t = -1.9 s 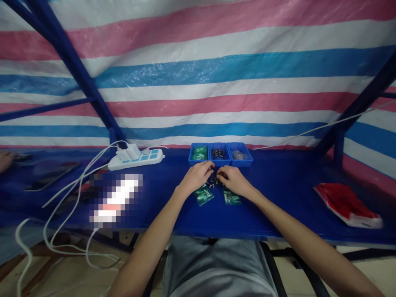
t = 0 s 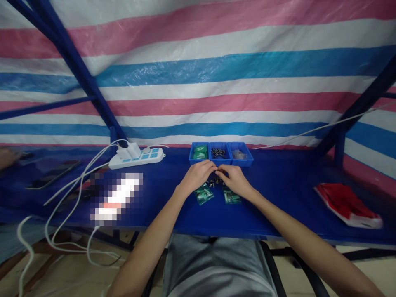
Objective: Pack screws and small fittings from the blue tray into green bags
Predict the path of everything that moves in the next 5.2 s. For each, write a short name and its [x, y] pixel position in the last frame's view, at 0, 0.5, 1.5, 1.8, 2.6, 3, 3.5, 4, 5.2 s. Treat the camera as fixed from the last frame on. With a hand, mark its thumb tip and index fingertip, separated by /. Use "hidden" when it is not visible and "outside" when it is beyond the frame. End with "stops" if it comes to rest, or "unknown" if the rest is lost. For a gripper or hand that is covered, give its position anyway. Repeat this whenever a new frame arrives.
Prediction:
right hand: [217, 172]/[216, 176] [217, 170]/[218, 171] [220, 168]/[217, 173] [221, 170]/[218, 173] [219, 171]/[217, 175] [218, 170]/[216, 175] [221, 170]/[214, 171] [219, 170]/[217, 170] [220, 166]/[223, 168]

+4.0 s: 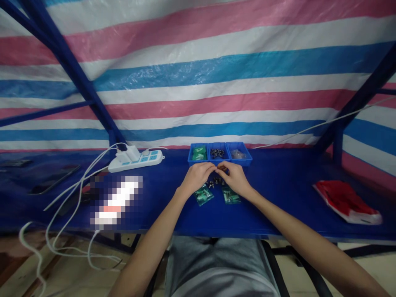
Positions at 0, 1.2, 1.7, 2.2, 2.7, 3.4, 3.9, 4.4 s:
left hand: [215, 168]/[217, 170] [214, 172]/[215, 172] [211, 171]/[213, 171] [210, 171]/[211, 171] [210, 175]/[210, 175] [213, 179]/[213, 178] stops
right hand: [218, 170]/[216, 171] [219, 167]/[222, 168] [223, 162]/[221, 160] [220, 177]/[217, 178] stops

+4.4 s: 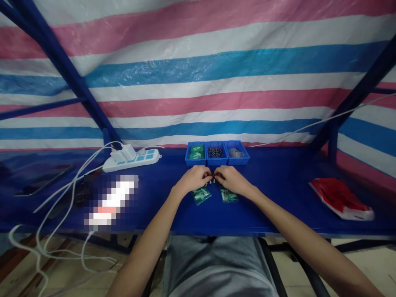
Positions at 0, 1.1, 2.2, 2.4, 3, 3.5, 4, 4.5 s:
left hand: [211, 178]/[210, 178] [211, 173]/[212, 175] [213, 172]/[215, 169] [214, 171]/[215, 167] [213, 167]/[214, 171] [213, 170]/[215, 168] [214, 169]/[214, 168] [214, 167]/[214, 171]
right hand: [217, 177]/[215, 178] [217, 174]/[213, 173] [215, 170]/[215, 173] [217, 168]/[216, 174] [215, 170]/[215, 172] [215, 168]/[217, 172] [216, 168]/[213, 167] [215, 170]/[214, 170]

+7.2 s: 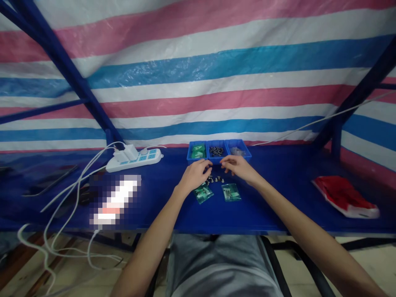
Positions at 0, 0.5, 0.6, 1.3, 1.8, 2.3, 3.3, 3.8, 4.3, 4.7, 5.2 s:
right hand: [222, 165]/[220, 164] [220, 180]/[219, 178] [221, 180]/[220, 179] [223, 180]/[224, 181] [219, 171]/[221, 171] [218, 169]/[220, 170] [217, 168]/[216, 168] [217, 170]/[216, 170] [216, 168]/[216, 173] [218, 167]/[216, 169] [217, 170]/[217, 173]

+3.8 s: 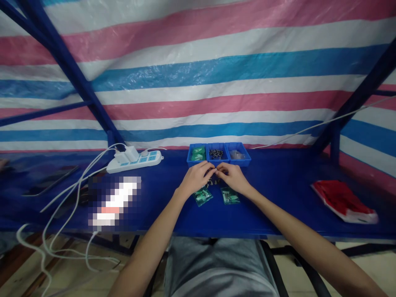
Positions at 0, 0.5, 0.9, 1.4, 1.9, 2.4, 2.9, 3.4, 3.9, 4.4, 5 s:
green circuit board: [230, 196] [230, 196] [230, 196] [230, 196] [230, 196] [230, 196] [230, 196] [230, 196] [230, 196] [232, 195] [225, 180]
right hand: [216, 172]/[216, 173] [216, 171]/[216, 175] [217, 169]/[216, 172] [216, 172]/[216, 175] [216, 170]/[217, 173] [219, 172]/[215, 171] [217, 170]/[216, 171] [222, 162]/[220, 158] [224, 190]/[225, 185] [228, 198]/[231, 188] [220, 174]/[223, 174]

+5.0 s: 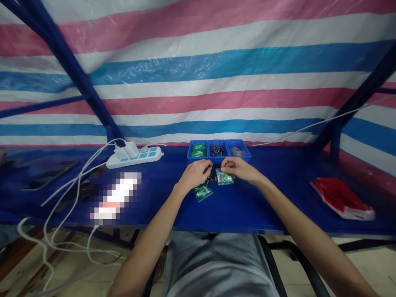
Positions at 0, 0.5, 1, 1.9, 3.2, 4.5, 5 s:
green circuit board: [225, 177] [218, 172] [217, 164] [217, 160] [218, 160] [211, 158] [200, 150]
left hand: [210, 168]/[213, 168] [210, 172]/[218, 162] [212, 167]/[215, 164] [214, 170]/[214, 150] [216, 164]/[211, 157] [209, 163]/[213, 156] [198, 150]/[204, 149]
right hand: [220, 170]/[223, 171] [220, 165]/[220, 162] [221, 165]/[219, 162] [220, 164]/[221, 166] [222, 158]/[225, 168] [220, 165]/[216, 160] [219, 169]/[214, 166]

